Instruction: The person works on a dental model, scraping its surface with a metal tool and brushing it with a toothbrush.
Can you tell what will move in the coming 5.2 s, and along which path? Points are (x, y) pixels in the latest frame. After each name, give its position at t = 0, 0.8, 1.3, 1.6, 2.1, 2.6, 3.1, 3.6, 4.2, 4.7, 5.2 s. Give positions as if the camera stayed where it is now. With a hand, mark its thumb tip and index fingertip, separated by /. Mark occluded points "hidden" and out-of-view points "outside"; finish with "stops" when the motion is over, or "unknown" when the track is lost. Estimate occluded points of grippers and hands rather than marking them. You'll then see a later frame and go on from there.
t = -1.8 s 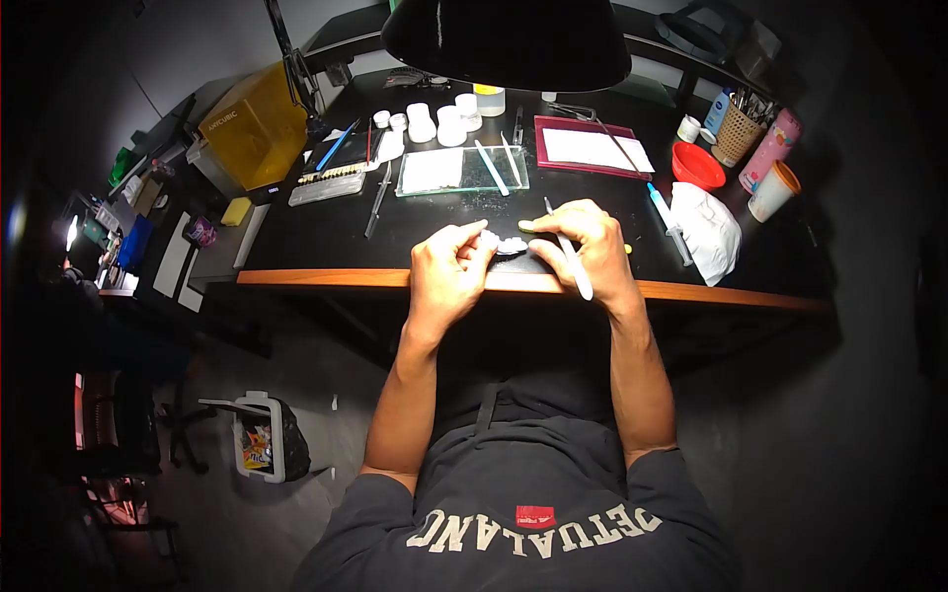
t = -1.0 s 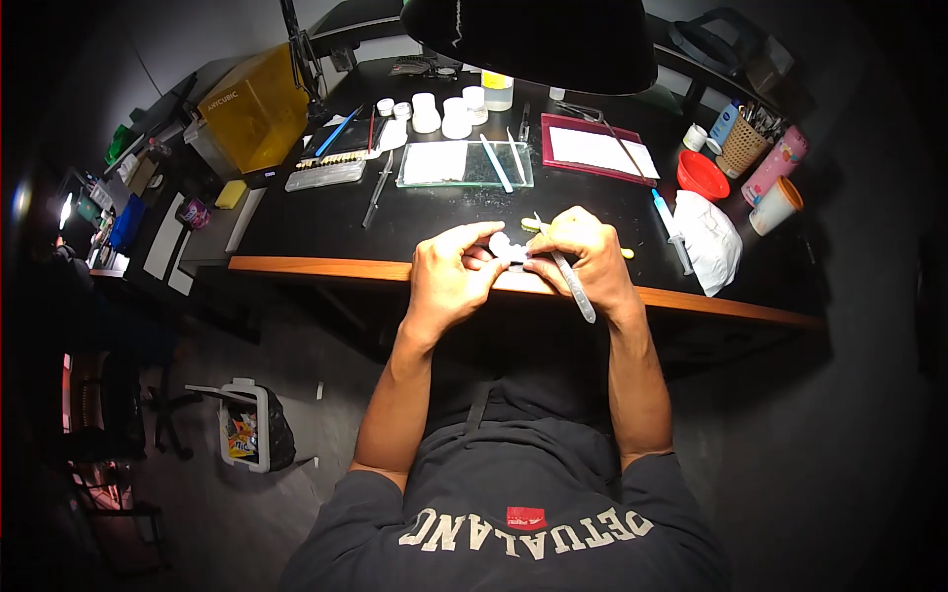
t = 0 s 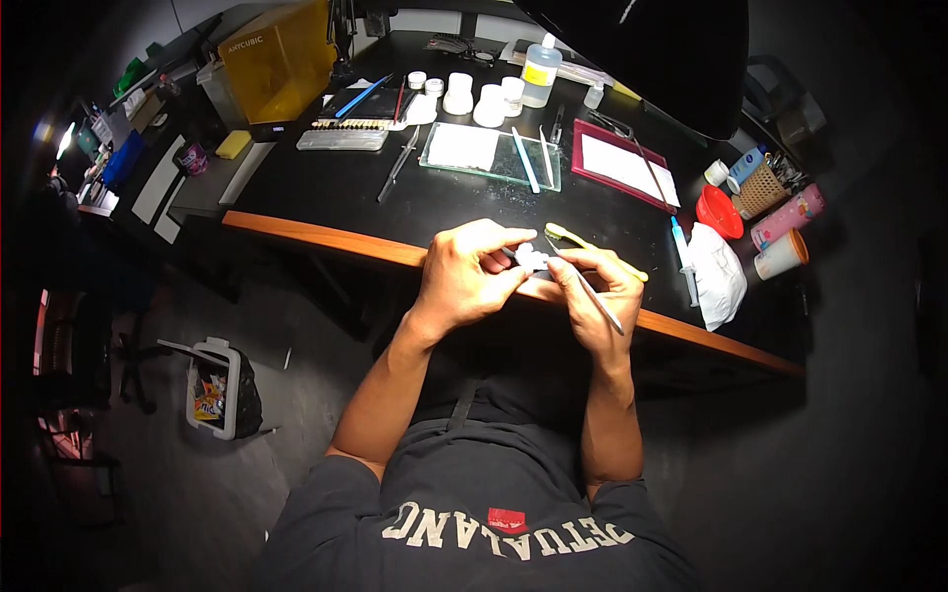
metal scalpel: (585, 286) (579, 307) stops
right hand: (554, 264)/(559, 254) (546, 275)/(556, 276) (540, 278)/(555, 282) (539, 278)/(553, 281) (540, 278)/(554, 281) (539, 278)/(554, 279) (540, 278)/(554, 276) stops

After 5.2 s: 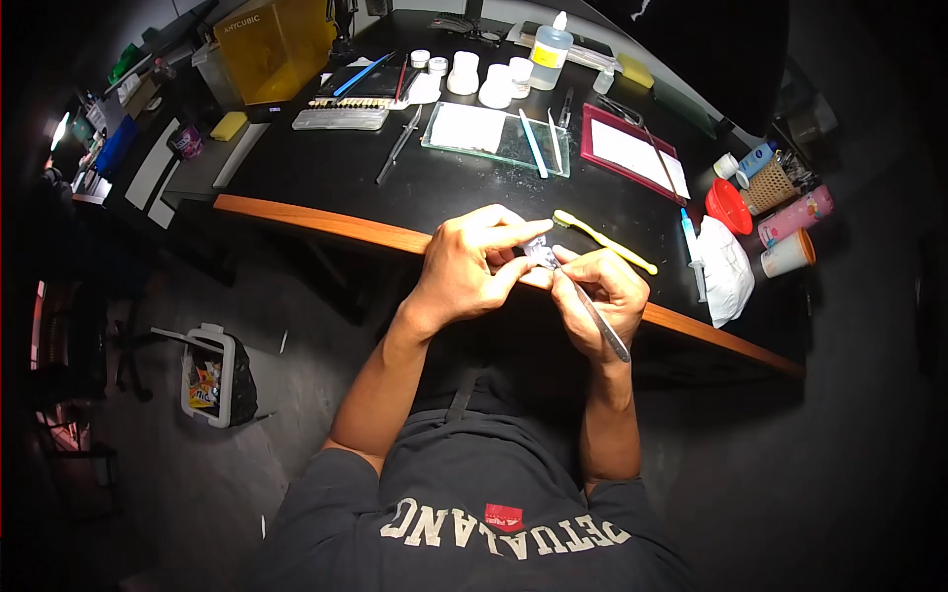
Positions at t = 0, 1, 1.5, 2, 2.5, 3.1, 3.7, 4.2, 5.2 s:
metal scalpel: (588, 305) (590, 309) (589, 308) (640, 270) (627, 265) (627, 291) (616, 288) (634, 280) (618, 301)
yellow toothbrush: (604, 241) (604, 241) (604, 241) (605, 240) (604, 243) (600, 260) (596, 270) (602, 257) (594, 279)
left hand: (529, 260)/(547, 223) (525, 258)/(546, 217) (523, 257)/(546, 218) (529, 253)/(531, 226) (531, 254)/(531, 221) (524, 251)/(535, 212) (517, 242)/(532, 209) (522, 244)/(530, 222) (523, 247)/(527, 236)
right hand: (554, 272)/(565, 274) (555, 274)/(565, 277) (555, 274)/(567, 276) (614, 232)/(600, 232) (598, 248)/(608, 243) (594, 264)/(600, 257) (581, 272)/(586, 262) (600, 258)/(605, 254) (598, 284)/(597, 280)

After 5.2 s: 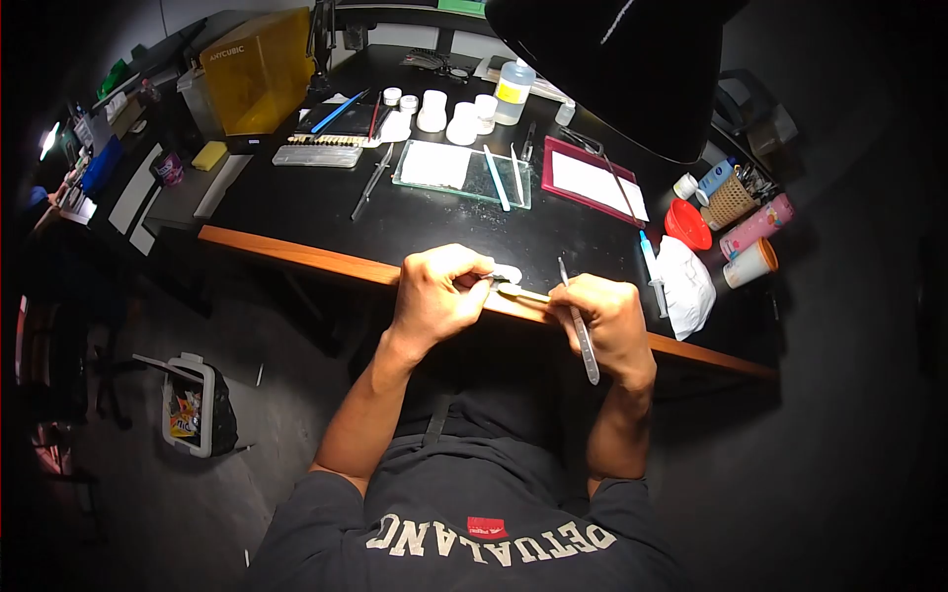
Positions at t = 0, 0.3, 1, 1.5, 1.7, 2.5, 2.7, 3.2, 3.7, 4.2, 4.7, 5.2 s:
metal scalpel: (578, 321) (577, 320) (578, 322) (593, 308) (576, 308) (609, 303) (615, 304) (617, 302) (594, 305) (548, 318) (563, 323) (551, 326)
yellow toothbrush: (554, 302) (553, 299) (558, 304) (571, 288) (552, 287) (578, 284) stops
left hand: (487, 276)/(490, 265) (486, 274)/(488, 264) (491, 272)/(488, 257) (491, 270)/(486, 254) (493, 270)/(489, 254) (489, 271)/(488, 252) (492, 272)/(490, 252) (493, 273)/(492, 249) (501, 283)/(496, 255) (500, 278)/(495, 257) (499, 285)/(496, 260) (498, 296)/(500, 277)
right hand: (558, 307)/(556, 303) (554, 304)/(557, 300) (556, 305)/(558, 300) (570, 293)/(573, 289) (553, 293)/(557, 286) (568, 287)/(584, 275) (585, 278)/(588, 273) (596, 270)/(606, 269) (568, 285)/(580, 274) (520, 301)/(533, 288) (543, 300)/(546, 298) (520, 295)/(533, 295)

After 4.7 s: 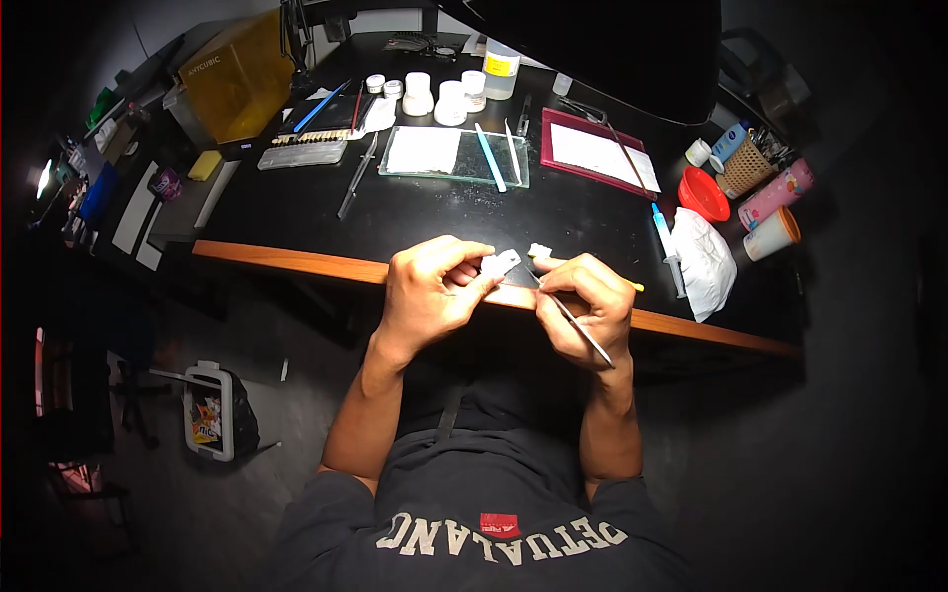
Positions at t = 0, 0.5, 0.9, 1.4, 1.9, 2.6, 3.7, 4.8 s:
left hand: (495, 275)/(490, 248) (495, 287)/(495, 267) (493, 288)/(495, 269) (496, 284)/(494, 250) (486, 275)/(495, 261) (489, 278)/(501, 263) (474, 265)/(489, 252) (479, 264)/(489, 253)
right hand: (545, 289)/(547, 287) (518, 285)/(533, 285) (513, 284)/(531, 284) (528, 290)/(539, 289) (533, 291)/(542, 287) (540, 282)/(546, 281) (535, 289)/(540, 288) (533, 291)/(539, 291)

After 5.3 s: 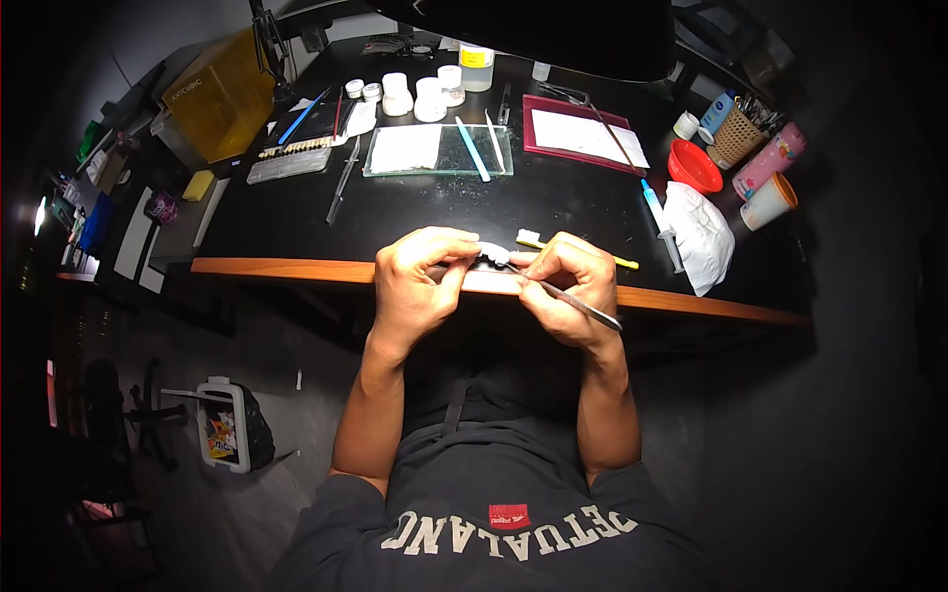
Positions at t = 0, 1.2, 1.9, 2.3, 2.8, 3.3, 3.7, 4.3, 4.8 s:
small pale grey dental model: (490, 253) (490, 252) (486, 249) (488, 249) (490, 250) (500, 245) (516, 229) (506, 240) (502, 239)
metal scalpel: (567, 297) (569, 295) (571, 290) (562, 280) (561, 283) (572, 286) (569, 278) (556, 286) (530, 302)
left hand: (465, 255)/(475, 243) (468, 257)/(474, 238) (473, 253)/(474, 227) (472, 250)/(476, 222) (479, 248)/(476, 223) (492, 262)/(480, 239) (524, 256)/(519, 201) (511, 270)/(513, 203) (504, 267)/(504, 205)
right hand: (522, 278)/(531, 277) (528, 276)/(533, 275) (529, 263)/(535, 265) (529, 254)/(537, 253) (532, 254)/(538, 254) (536, 248)/(541, 245) (527, 245)/(540, 236) (516, 252)/(526, 244) (495, 265)/(506, 257)

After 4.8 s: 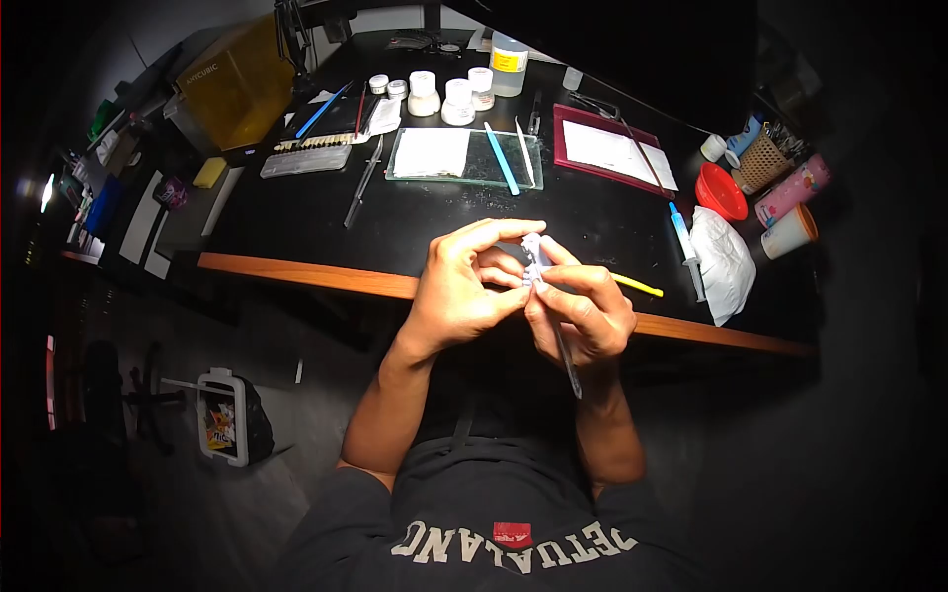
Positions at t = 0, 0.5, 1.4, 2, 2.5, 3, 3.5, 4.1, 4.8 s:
metal scalpel: (558, 332) (563, 329) (571, 334) (578, 331) (585, 330) (596, 320) stops
right hand: (524, 289)/(538, 284) (529, 287)/(542, 286) (543, 293)/(552, 294) (550, 290)/(559, 294) (549, 289)/(560, 290) stops

